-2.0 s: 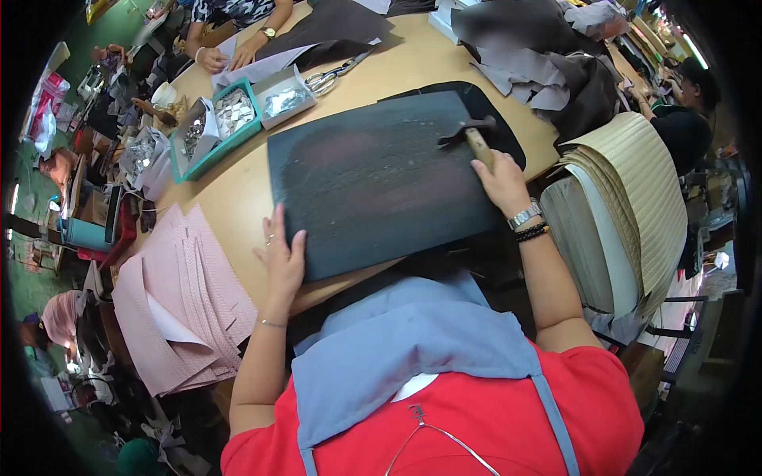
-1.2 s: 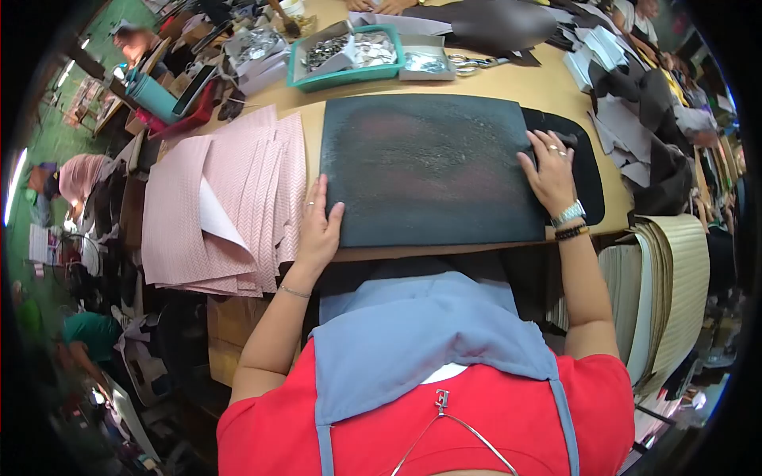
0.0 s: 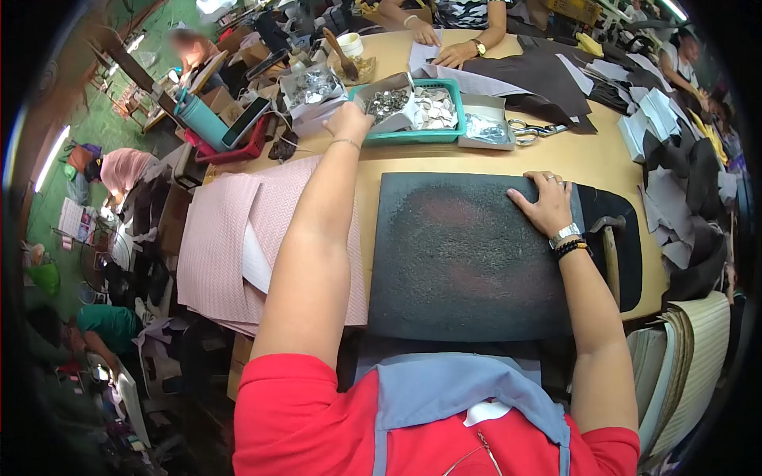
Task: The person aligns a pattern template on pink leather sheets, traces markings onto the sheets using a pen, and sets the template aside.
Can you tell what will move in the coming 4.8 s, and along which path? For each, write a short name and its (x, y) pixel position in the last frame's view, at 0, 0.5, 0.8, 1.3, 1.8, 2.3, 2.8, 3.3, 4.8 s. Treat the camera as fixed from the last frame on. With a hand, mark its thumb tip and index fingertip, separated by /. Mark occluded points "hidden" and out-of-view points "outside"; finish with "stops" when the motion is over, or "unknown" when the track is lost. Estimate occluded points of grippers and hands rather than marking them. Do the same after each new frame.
dark rectangular work board: (474, 253) (474, 253) (474, 253) (474, 253) (474, 253) (471, 256) (470, 252) (464, 258) (485, 237)
dark metal punch tool: hidden (371, 121) (463, 267) (559, 179) (591, 255) (588, 293) (583, 280) (572, 285) hidden
pink woven-texture leather sheet: (223, 252) (223, 252) (223, 252) (228, 251) (447, 247) (437, 247) (436, 236) (440, 236) (431, 225)
left hand: (371, 121)/(361, 117) (391, 120)/(374, 106) (472, 247)/(467, 228) (237, 225)/(225, 225) (406, 314)/(396, 247) (414, 342)/(413, 280) (402, 338)/(393, 273) (398, 335)/(394, 275) (557, 320)/(573, 309)
right hand: (511, 194)/(529, 179) (516, 192)/(527, 165) (473, 242)/(454, 222) (548, 191)/(537, 181) (580, 248)/(583, 245) (577, 288)/(589, 273) (574, 276)/(579, 268) (560, 284)/(573, 275) (611, 249)/(628, 242)

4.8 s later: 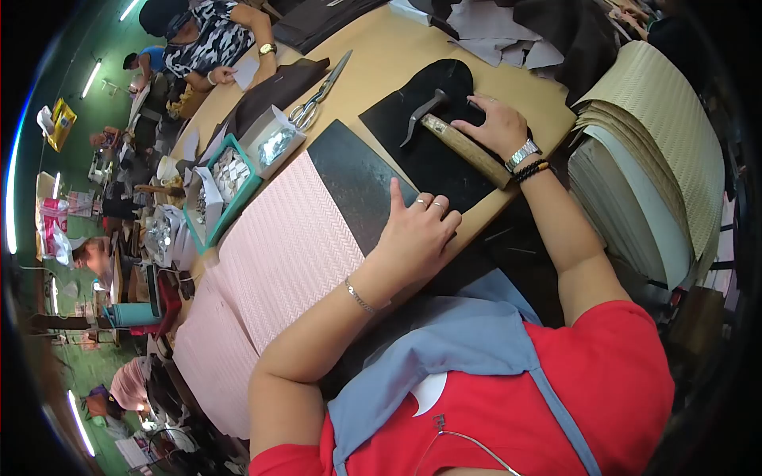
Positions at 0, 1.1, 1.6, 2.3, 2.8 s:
dark rectangular work board: (327, 232) (331, 248) stops
dark metal punch tool: hidden (383, 200) (349, 223) (329, 279) (243, 237)
pink woven-texture leather sheet: (292, 248) (292, 248) (302, 263) (339, 268) (339, 268)
left hand: (443, 243)/(447, 221) (332, 323)/(282, 288) (267, 358)/(262, 341) (327, 284)/(333, 267) (238, 238)/(231, 226)
right hand: (456, 123)/(471, 99) (369, 217)/(374, 193) (348, 238)/(336, 221) (334, 292)/(313, 269) (362, 231)/(347, 200)

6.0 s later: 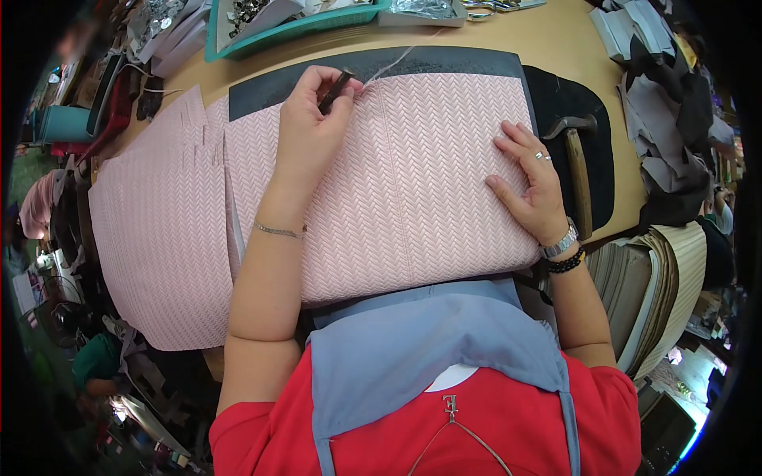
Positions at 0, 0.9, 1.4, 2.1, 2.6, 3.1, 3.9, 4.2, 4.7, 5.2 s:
dark metal punch tool: (335, 92) (319, 84) (256, 218) (236, 232) (245, 230) (246, 237) (214, 190) (217, 184) (234, 191) (173, 235)
pink woven-texture leather sheet: (387, 184) (387, 184) (387, 184) (388, 185) (388, 185) (386, 183) (381, 181) (378, 175) (387, 165) (386, 159)
left hand: (351, 88)/(350, 85) (338, 78)/(332, 67) (280, 221)/(266, 205) (251, 233)/(232, 209) (253, 233)/(245, 216) (253, 234)/(246, 215) (227, 181)/(223, 164) (230, 178)/(223, 162) (247, 189)/(232, 173) (207, 240)/(171, 228)

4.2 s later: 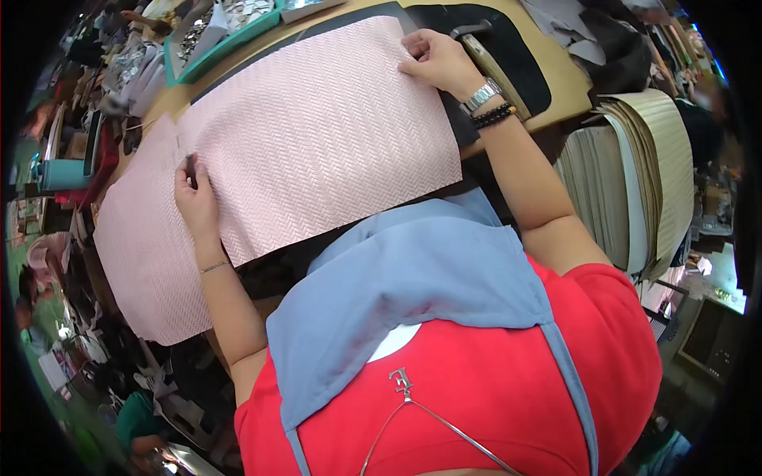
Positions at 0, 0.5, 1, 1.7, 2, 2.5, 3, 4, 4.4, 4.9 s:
dark metal punch tool: (192, 171) (203, 168) (163, 219) (180, 218) (173, 217) (225, 139) (180, 205) (200, 189) stops
pink woven-texture leather sheet: (321, 137) (319, 122) (320, 120) (321, 121) (321, 121) (321, 121) (321, 121) hidden hidden hidden
pink woven-texture leather sheet: (145, 244) (145, 244) (145, 244) (149, 251) (148, 257) (209, 186) (284, 137) (319, 127) stops
left hand: (200, 163)/(194, 155) (211, 162)/(200, 156) (189, 214)/(161, 214) (195, 218)/(176, 212) (177, 212)/(175, 212) (242, 132)/(234, 128) (192, 195)/(180, 199) (218, 182)/(208, 183) stops
right hand: (403, 65)/(407, 44) (411, 53)/(415, 37) (413, 53)/(416, 44) (413, 52)/(417, 44) (414, 52)/(417, 42) (293, 168)/(290, 140) (390, 94)/(401, 67) (417, 81)/(428, 57) (419, 81)/(428, 57) (421, 82)/(426, 63)

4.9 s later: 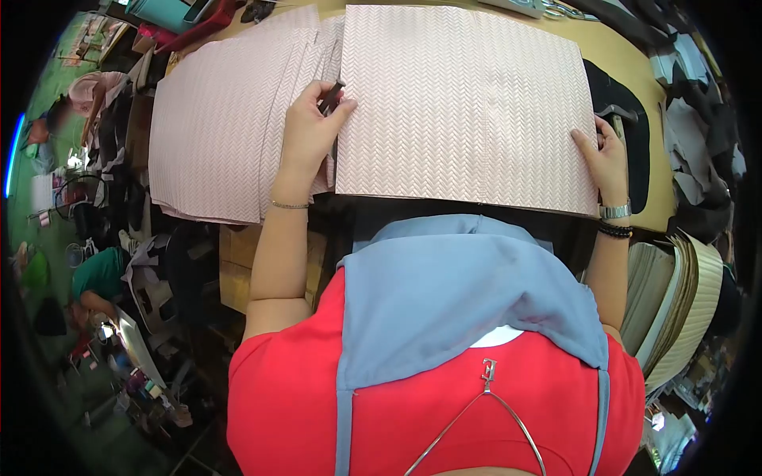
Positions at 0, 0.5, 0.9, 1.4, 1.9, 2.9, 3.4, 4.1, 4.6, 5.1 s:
dark metal punch tool: (330, 98) (337, 110) (328, 108) (266, 106) (285, 102) (294, 98) (292, 84) (304, 93) stops
left hand: (353, 104)/(339, 98) (358, 114)/(348, 110) (339, 113)/(322, 102) (285, 111)/(254, 95) (289, 105)/(270, 108) (292, 104)/(284, 105) (296, 89)/(289, 89) (318, 102)/(302, 88) (319, 104)/(302, 87) (302, 97)/(296, 90)
right hand: (574, 133)/(581, 119) (580, 144)/(589, 125) (582, 152)/(591, 133) stops

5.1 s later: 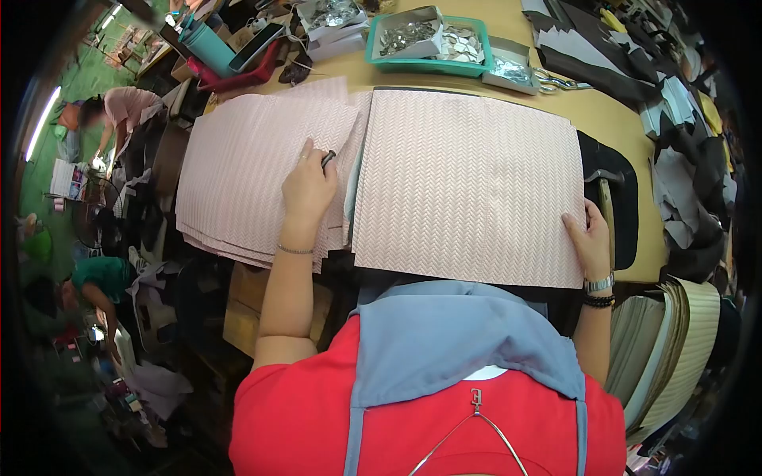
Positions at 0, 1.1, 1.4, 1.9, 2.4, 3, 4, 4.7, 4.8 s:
dark metal punch tool: (326, 161) (359, 169) (415, 174) (511, 206) (631, 202) (609, 192) (569, 160) (452, 27) (430, 23)
pink woven-texture leather sheet: (472, 186) (471, 187) (477, 184) (477, 184) (471, 189) (472, 187) (261, 165) stops
left hand: (328, 164)/(323, 156) (381, 176)/(355, 154) (414, 187)/(416, 155) (498, 222)/(493, 183) (392, 164)/(361, 137) (383, 151)/(383, 143) (389, 113)/(382, 97) (393, 116)/(389, 103) (394, 116)/(389, 102)
right hand: (566, 217)/(574, 199) (564, 218)/(578, 192) (525, 219)/(533, 192) (507, 207)/(491, 197) (628, 199)/(631, 197) (614, 190)/(618, 188) (576, 152)/(559, 144) (453, 39)/(443, 25) (442, 27)/(430, 22)

